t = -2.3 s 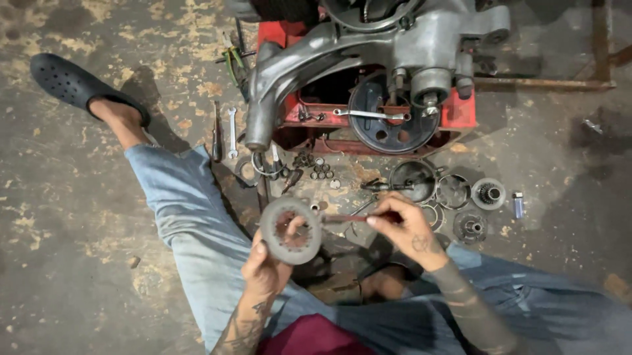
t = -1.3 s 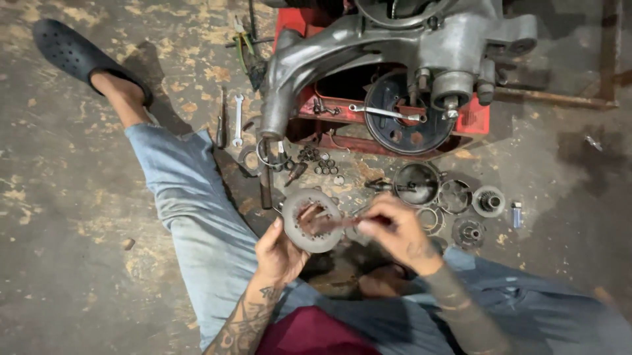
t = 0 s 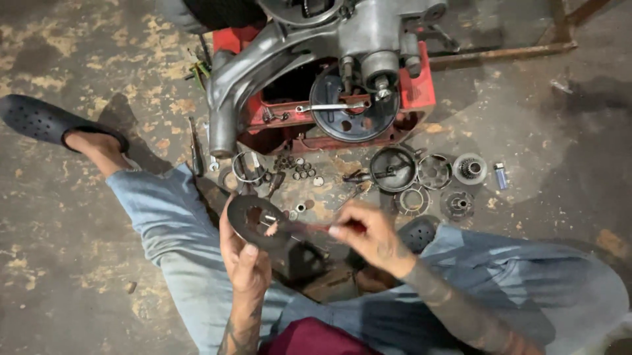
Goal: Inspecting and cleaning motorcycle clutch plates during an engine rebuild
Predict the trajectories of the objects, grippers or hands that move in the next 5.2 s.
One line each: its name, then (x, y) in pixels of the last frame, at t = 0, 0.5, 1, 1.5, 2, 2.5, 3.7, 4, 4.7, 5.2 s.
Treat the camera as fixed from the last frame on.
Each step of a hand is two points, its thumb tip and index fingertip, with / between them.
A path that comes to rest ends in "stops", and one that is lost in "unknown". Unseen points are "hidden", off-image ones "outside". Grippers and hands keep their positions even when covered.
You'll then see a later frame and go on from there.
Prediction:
steel clutch plate with inner teeth: (259, 222) (259, 223) (263, 225) (265, 220) (275, 222) (326, 235) (402, 199) stops
red-handled brush: (314, 228) (319, 221) (320, 225) (318, 227) (342, 205) (339, 204) (433, 198) (422, 199) (433, 185) (449, 187)
left hand: (254, 247)/(231, 197) (256, 250)/(233, 198) (259, 257)/(235, 198) (260, 251)/(239, 197) (268, 242)/(270, 195) (299, 226)/(321, 224) (344, 243)/(348, 232) (346, 233)/(348, 222) (314, 218)/(321, 205) (248, 203)/(246, 194)
right hand: (331, 231)/(338, 228) (332, 224)/(338, 221) (340, 229)/(346, 224) (333, 230)/(336, 226) (347, 212)/(349, 207) (339, 225)/(340, 224) (432, 219)/(430, 218) (416, 216)/(420, 215) (438, 201)/(446, 198) (459, 205)/(459, 199)

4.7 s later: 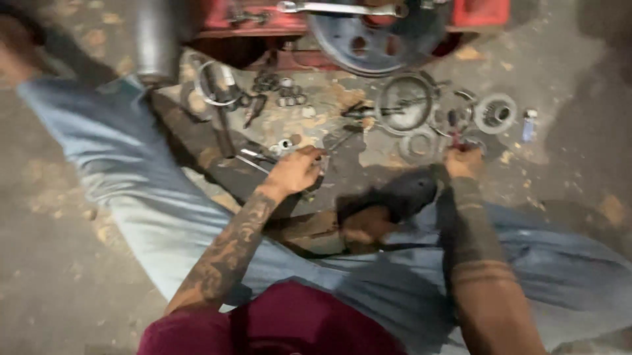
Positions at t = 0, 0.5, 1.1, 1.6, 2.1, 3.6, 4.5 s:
red-handled brush: (454, 133) (479, 141) (402, 158) (400, 153) (399, 148) (381, 134) (385, 132)
clutch plate with outer tabs: (196, 100) (196, 100) (196, 100) (196, 100) (198, 114) (196, 153) hidden
left hand: (315, 169)/(324, 153) (235, 144)/(232, 132) (283, 157)/(282, 157) (274, 165)/(271, 166) (246, 129)/(234, 117) (191, 116)/(202, 125) (32, 353)/(101, 314)
right hand: (457, 152)/(466, 149) (487, 165)/(487, 156) (410, 180)/(418, 169) (406, 175)/(413, 165) (406, 171)/(410, 162) (387, 157)/(390, 150) (382, 143)/(386, 135)

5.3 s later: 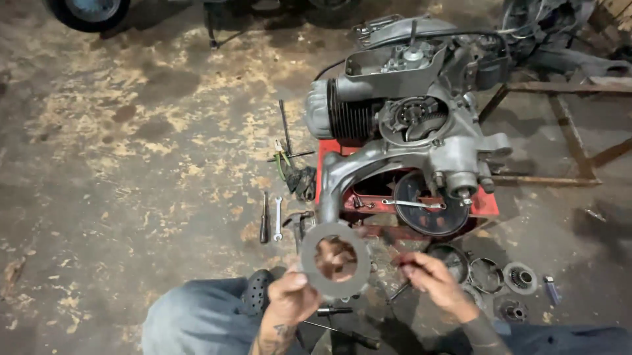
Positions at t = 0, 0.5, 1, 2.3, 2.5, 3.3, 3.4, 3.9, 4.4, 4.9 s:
red-handled brush: (400, 256) (399, 212) (387, 215) (364, 233) (359, 233) (372, 254) (382, 251) (391, 233) (408, 231) (404, 235)
clutch plate with outer tabs: (335, 259) (369, 222) (370, 227) (336, 214) (320, 212) (337, 226) (340, 225) (349, 235) (356, 252) (369, 262)
left hand: (304, 282)/(328, 257) (350, 244)/(363, 189) (351, 247)/(369, 200) (334, 231)/(325, 188) (328, 236)/(297, 187) (308, 235)/(333, 203) (310, 236)/(333, 205) (314, 238)/(338, 217) (320, 238)/(362, 229) (338, 241)/(374, 241)
right hand: (409, 273)/(399, 263) (416, 246)/(410, 220) (403, 246)/(395, 221) (382, 260)/(371, 241) (386, 262)/(373, 244) (400, 271)/(388, 254) (403, 264)/(396, 247) (421, 249)/(413, 234) (434, 242)/(429, 224) (428, 245)/(424, 228)

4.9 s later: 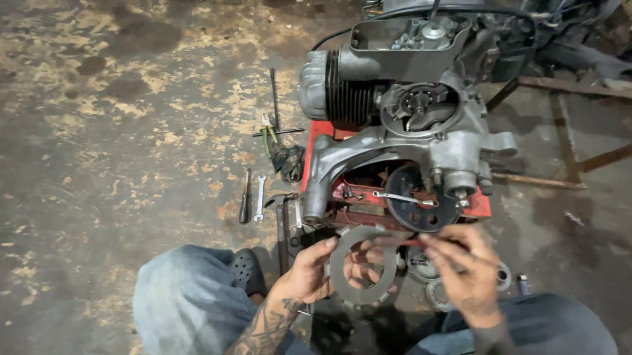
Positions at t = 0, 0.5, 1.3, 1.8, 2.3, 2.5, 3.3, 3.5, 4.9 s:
red-handled brush: (403, 242) (384, 241) (369, 253) (368, 246) (367, 249) (375, 244) (392, 234) (385, 244) (391, 243)
clutch plate with outer tabs: (363, 265) (370, 263) (357, 238) (345, 231) (322, 219) (319, 219) (331, 230) (332, 237) (346, 249)
left hand: (334, 242)/(371, 244) (341, 238)/(382, 240) (334, 236)/(359, 219) (324, 232)/(344, 203) (305, 241)/(301, 192) (297, 237)/(302, 191) (293, 236)/(325, 213) (294, 238)/(331, 215) (308, 236)/(349, 223)
right hand: (427, 254)/(425, 237) (406, 255)/(401, 239) (390, 267)/(383, 251) (392, 261)/(385, 246) (386, 266)/(379, 249) (393, 261)/(387, 246) (413, 254)/(407, 237) (411, 259)/(404, 244) (418, 254)/(409, 238)

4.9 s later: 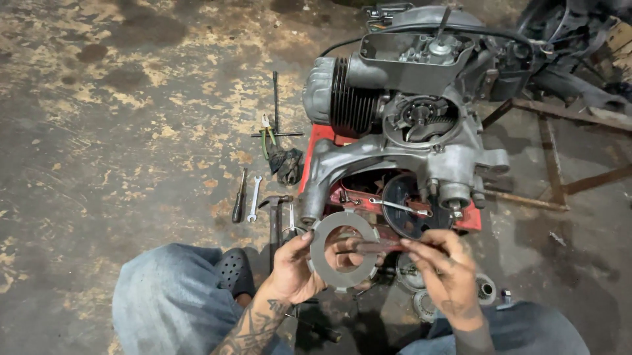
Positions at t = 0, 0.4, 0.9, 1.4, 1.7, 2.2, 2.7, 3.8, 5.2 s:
red-handled brush: (387, 247) (394, 236) (394, 231) (388, 233) (372, 241) (354, 264) (361, 255) (373, 247) (388, 239)
clutch plate with outer tabs: (345, 249) (352, 254) (361, 262) (363, 263) (363, 262) (343, 239) (323, 228) (324, 230) (339, 254)
left hand: (308, 235)/(349, 224) (319, 240)/(359, 236) (329, 245)/(364, 246) (331, 244)/(365, 246) (335, 244)/(372, 249) (324, 245)/(341, 216) (301, 238)/(313, 199) (293, 237)/(320, 210) (303, 244)/(343, 232)
right hand: (413, 259)/(406, 242) (421, 249)/(416, 233) (417, 245)/(413, 229) (412, 250)/(405, 232) (398, 257)/(391, 241) (378, 275)/(369, 259) (384, 266)/(375, 249) (396, 257)/(389, 243) (410, 251)/(406, 236)

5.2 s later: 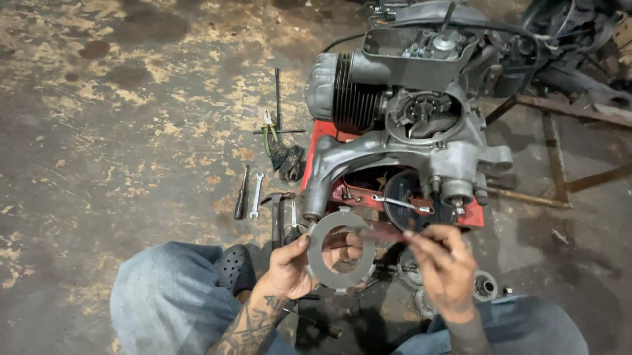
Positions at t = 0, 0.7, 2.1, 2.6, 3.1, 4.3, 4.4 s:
red-handled brush: (390, 236) (386, 237) (370, 236) (351, 262) (352, 258) (370, 244) (380, 231)
clutch plate with outer tabs: (342, 249) (352, 261) (356, 251) (343, 235) (337, 230) (326, 227) (323, 227)
left hand: (306, 239)/(346, 228) (322, 248)/(360, 233) (332, 242)/(360, 235) (321, 235)/(342, 210) (313, 232)/(331, 202) (292, 229)/(326, 210) (291, 229)/(323, 204)
right hand: (413, 248)/(409, 233) (409, 250)/(407, 235) (398, 256)/(391, 239) (377, 268)/(368, 255) (378, 267)/(372, 252) (397, 255)/(388, 239) (404, 247)/(399, 232)

